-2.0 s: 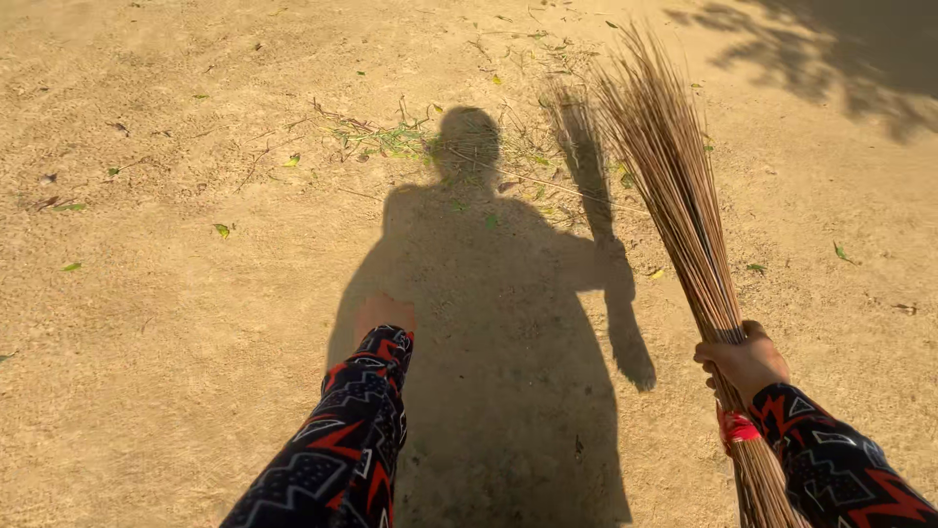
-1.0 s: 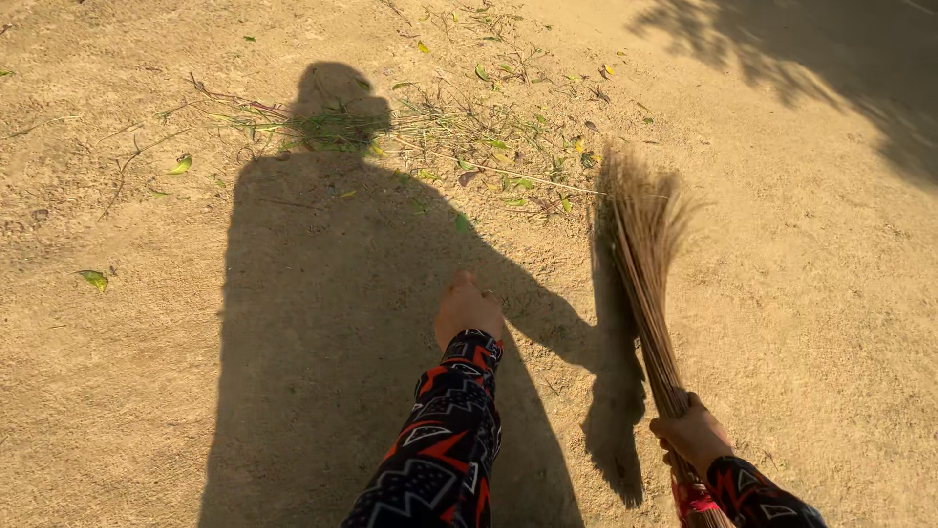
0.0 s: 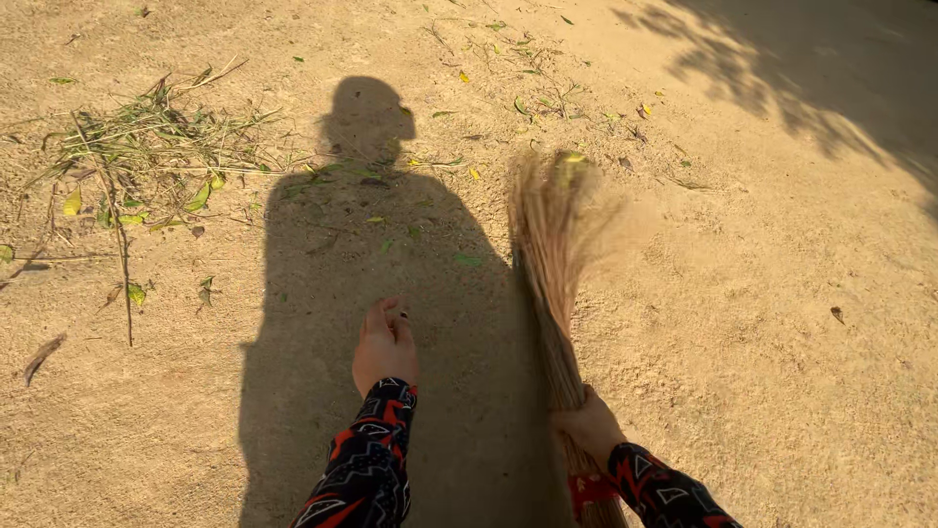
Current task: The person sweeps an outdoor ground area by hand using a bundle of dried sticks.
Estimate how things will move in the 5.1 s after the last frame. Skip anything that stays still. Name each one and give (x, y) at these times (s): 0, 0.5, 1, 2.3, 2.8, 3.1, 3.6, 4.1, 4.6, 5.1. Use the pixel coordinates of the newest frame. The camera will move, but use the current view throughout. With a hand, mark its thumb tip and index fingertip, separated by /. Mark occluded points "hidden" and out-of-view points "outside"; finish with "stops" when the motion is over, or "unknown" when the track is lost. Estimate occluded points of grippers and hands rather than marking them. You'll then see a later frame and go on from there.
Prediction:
stick broom tied with red cloth: (558, 345) (452, 316) (777, 368) (114, 334) (162, 373) outside (383, 398) outside (479, 365) outside
left hand: (397, 320)/(386, 305) (351, 301)/(340, 296) (391, 292)/(387, 288) (83, 476)/(46, 440) outside/(11, 526) outside (295, 460)/(289, 419) outside (397, 444)/(384, 402) outside
right hand: (552, 418)/(567, 398) (469, 398)/(489, 366) (695, 399)/(711, 411) (184, 405)/(176, 394) (321, 421)/(309, 413) (364, 400)/(348, 392) (418, 436)/(403, 425) (390, 382)/(381, 371) (402, 418)/(391, 410) (350, 388)/(332, 383)

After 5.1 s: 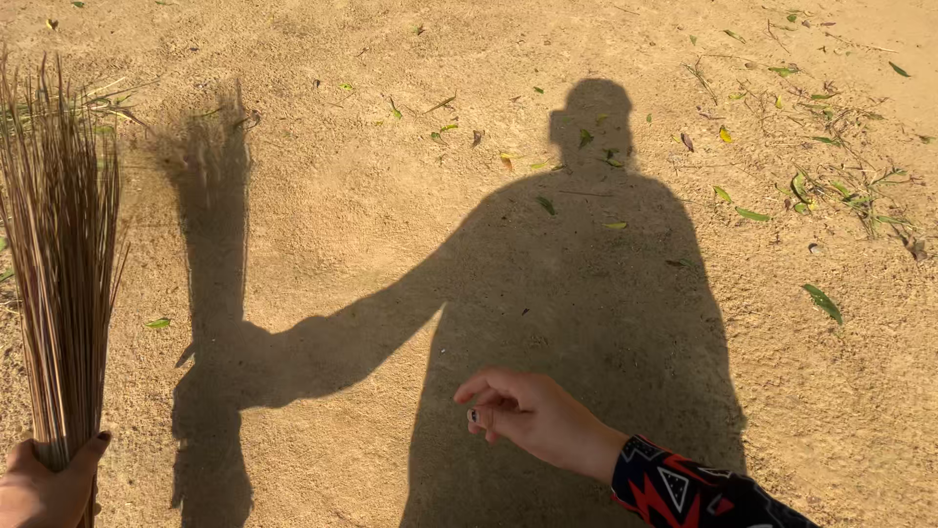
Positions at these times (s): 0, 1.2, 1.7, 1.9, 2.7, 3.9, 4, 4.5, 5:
stick broom tied with red cloth: (65, 345) (110, 327) (346, 319) (360, 340) outside outside outside (783, 361) outside
left hand: (109, 436)/(64, 458) (170, 386)/(119, 406) (297, 324)/(268, 297) (333, 264)/(317, 225) (547, 215)/(532, 204) (513, 321)/(503, 308) (521, 313)/(508, 301) (687, 296)/(656, 273) (531, 330)/(521, 312)
right hand: (482, 413)/(464, 402) (386, 396)/(377, 384) (335, 384)/(350, 371) (355, 409)/(366, 400) outside outside outside (852, 523)/(867, 438) (910, 514)/outside

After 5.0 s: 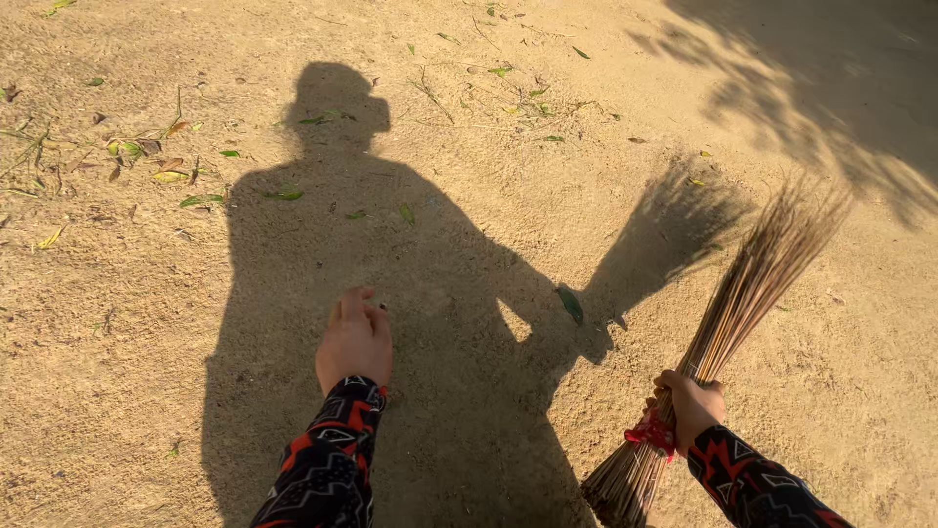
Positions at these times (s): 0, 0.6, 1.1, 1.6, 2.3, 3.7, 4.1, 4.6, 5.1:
stick broom tied with red cloth: (714, 345) (389, 314) (223, 361) (236, 400) outside outside outside (109, 379) (153, 510)
left hand: (376, 308)/(363, 293) (387, 370)/(372, 353) (153, 517)/(103, 420) outside/(75, 482) outside outside outside (194, 446)/(159, 444) outside
right hand: (660, 375)/(675, 380) (420, 348)/(416, 338) (264, 457)/(233, 459) (272, 525)/(238, 507) (336, 522)/(310, 499) (355, 437)/(328, 421) outside (219, 507)/(232, 397) outside/(259, 516)

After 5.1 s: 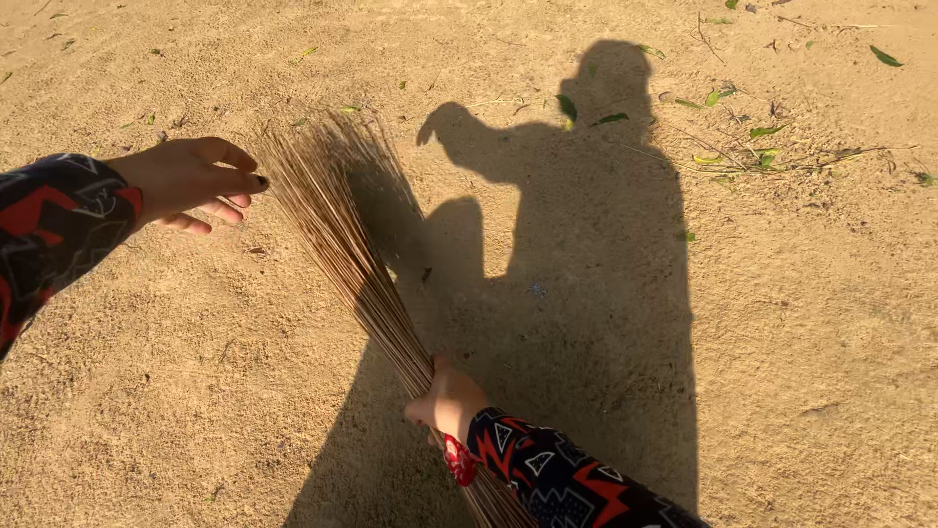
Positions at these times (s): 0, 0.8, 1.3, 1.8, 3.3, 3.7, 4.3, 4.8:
stick broom tied with red cloth: (388, 323) (614, 302) outside (884, 260) (427, 350) (218, 282) (232, 309) (528, 211)
left hand: (260, 186)/(254, 174) (468, 279)/(461, 272) (549, 231)/(540, 227) (691, 252)/(653, 243) (343, 437)/(330, 400) (258, 343)/(228, 355) (270, 338)/(237, 349) (479, 308)/(460, 257)
right hand: (421, 418)/(446, 361) (619, 430)/(641, 393) outside outside (476, 327)/(466, 325) (448, 332)/(437, 327) (469, 326)/(458, 320) (481, 329)/(466, 324)

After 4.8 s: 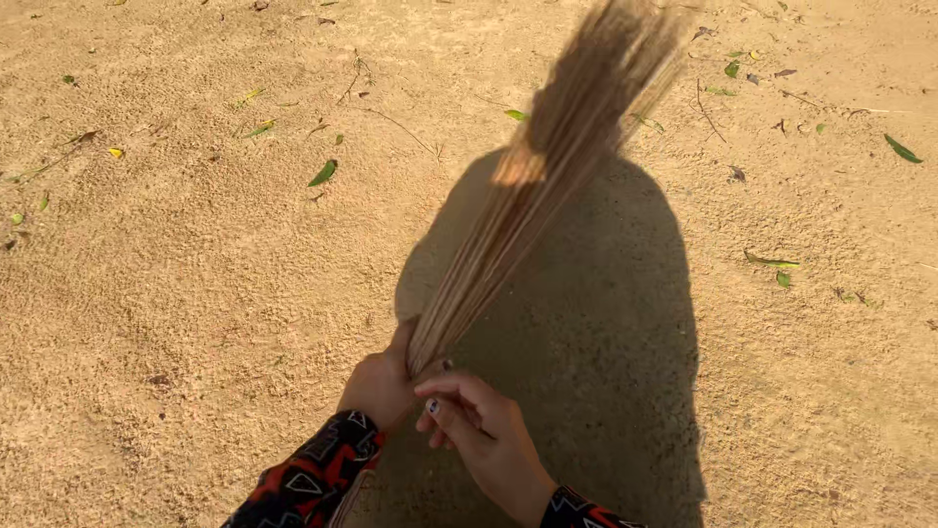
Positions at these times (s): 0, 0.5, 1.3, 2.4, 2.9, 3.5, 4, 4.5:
stick broom tied with red cloth: (484, 264) (409, 287) (271, 225) (376, 412) (455, 266) (814, 267) (607, 269) (839, 233)
left hand: (435, 369)/(414, 313) (386, 367)/(358, 342) (335, 262)/(315, 272) (308, 224)/(307, 205) (357, 140)/(360, 139) (495, 187)/(489, 188) (506, 198)/(491, 197) (552, 220)/(536, 216)
right hand: (441, 401)/(424, 395) (594, 437)/(587, 430) (520, 333)/(513, 287) (486, 433)/(464, 395) (513, 331)/(520, 294) (747, 353)/(770, 355) (644, 359)/(666, 326) (805, 311)/(838, 316)

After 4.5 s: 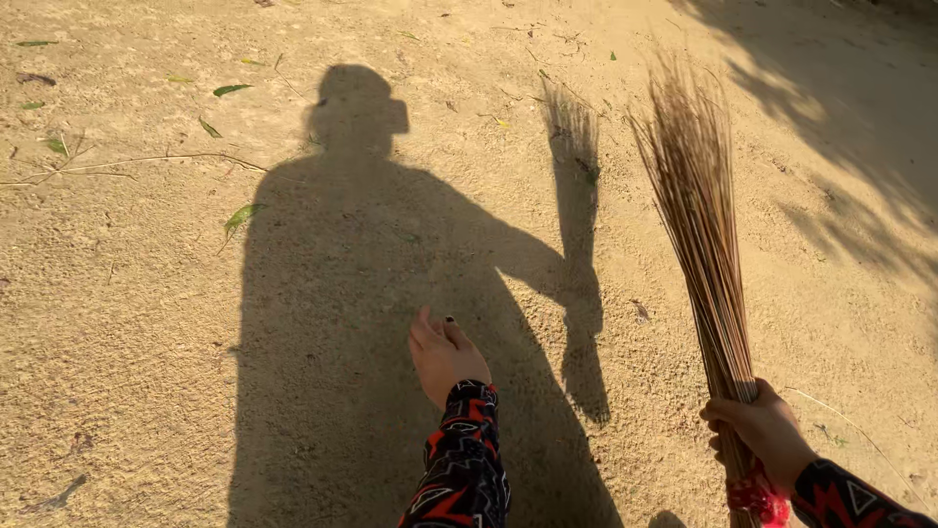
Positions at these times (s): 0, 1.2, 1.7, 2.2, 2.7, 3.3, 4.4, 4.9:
stick broom tied with red cloth: (721, 323) (366, 294) outside outside (301, 324) (293, 201) outside (312, 246)
left hand: (447, 320)/(423, 311) (364, 408)/(320, 373) outside outside (238, 418)/(199, 387) (291, 277)/(256, 255) outside (325, 289)/(311, 293)
right hand: (706, 406)/(725, 403) (400, 316)/(391, 324) (287, 409)/(274, 408) (257, 378)/(239, 380) (381, 388)/(366, 391) (466, 382)/(451, 369) (342, 416)/(326, 407) (341, 371)/(353, 324)

